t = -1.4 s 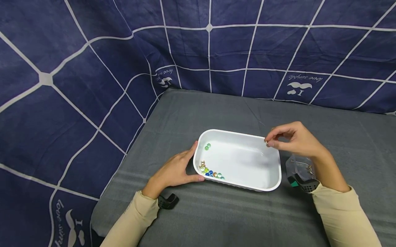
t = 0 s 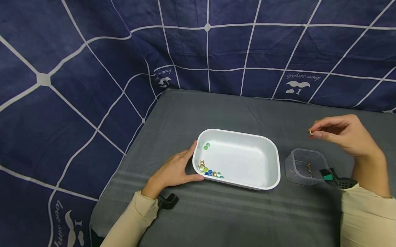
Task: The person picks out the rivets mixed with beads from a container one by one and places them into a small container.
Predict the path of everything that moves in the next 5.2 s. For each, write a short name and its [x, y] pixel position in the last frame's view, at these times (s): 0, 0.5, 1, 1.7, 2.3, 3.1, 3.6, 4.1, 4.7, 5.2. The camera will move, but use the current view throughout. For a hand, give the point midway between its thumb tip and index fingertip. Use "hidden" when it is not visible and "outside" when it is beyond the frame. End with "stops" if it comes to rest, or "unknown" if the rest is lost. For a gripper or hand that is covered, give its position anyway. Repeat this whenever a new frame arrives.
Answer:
small gold rivet: [310, 132] [326, 133] hidden hidden hidden hidden hidden hidden hidden hidden
right hand: [314, 133] [330, 132] [338, 132] [335, 132] [327, 133] [315, 133] [302, 132] [294, 128] [282, 124] [273, 122]

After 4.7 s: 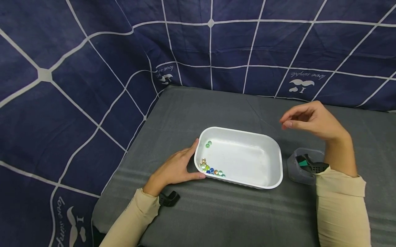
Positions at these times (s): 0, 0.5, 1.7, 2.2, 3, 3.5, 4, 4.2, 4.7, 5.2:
right hand: [286, 123] [276, 121] [242, 122] [230, 126] [210, 133] [205, 147] [205, 155] [204, 159] stops

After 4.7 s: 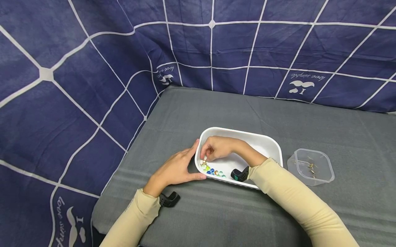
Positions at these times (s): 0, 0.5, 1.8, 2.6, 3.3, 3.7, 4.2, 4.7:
small gold rivet: hidden hidden [206, 160] [208, 154] [211, 148] [213, 146] [215, 145] [220, 144]
right hand: [204, 163] [205, 163] [207, 162] [209, 156] [211, 150] [212, 148] [214, 148] [219, 147]

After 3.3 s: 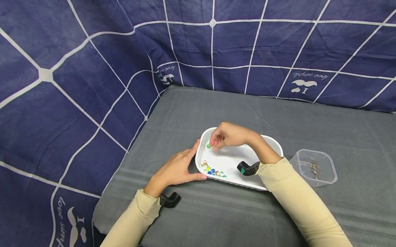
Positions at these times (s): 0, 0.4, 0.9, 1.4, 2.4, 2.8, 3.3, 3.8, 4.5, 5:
small gold rivet: [212, 148] [214, 146] [216, 145] [220, 145] [236, 146] [242, 145] [256, 144] [269, 142] [285, 138] [302, 136]
right hand: [211, 150] [213, 149] [215, 148] [219, 148] [235, 149] [242, 150] [254, 147] [269, 145] [287, 142] [304, 139]

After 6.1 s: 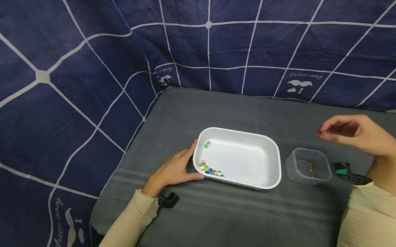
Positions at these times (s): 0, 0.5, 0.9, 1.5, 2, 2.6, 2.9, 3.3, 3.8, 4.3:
right hand: [326, 135] [329, 136] [330, 137] [329, 136] [326, 136] [319, 136] [315, 136] [307, 136] [301, 134] [291, 132]

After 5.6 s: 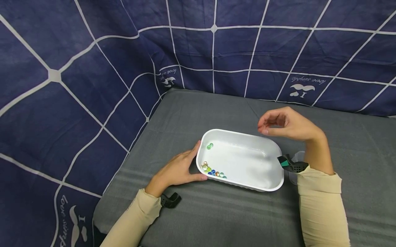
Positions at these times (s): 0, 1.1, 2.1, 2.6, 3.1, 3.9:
right hand: [261, 132] [240, 130] [223, 132] [216, 139] [211, 147] [205, 160]

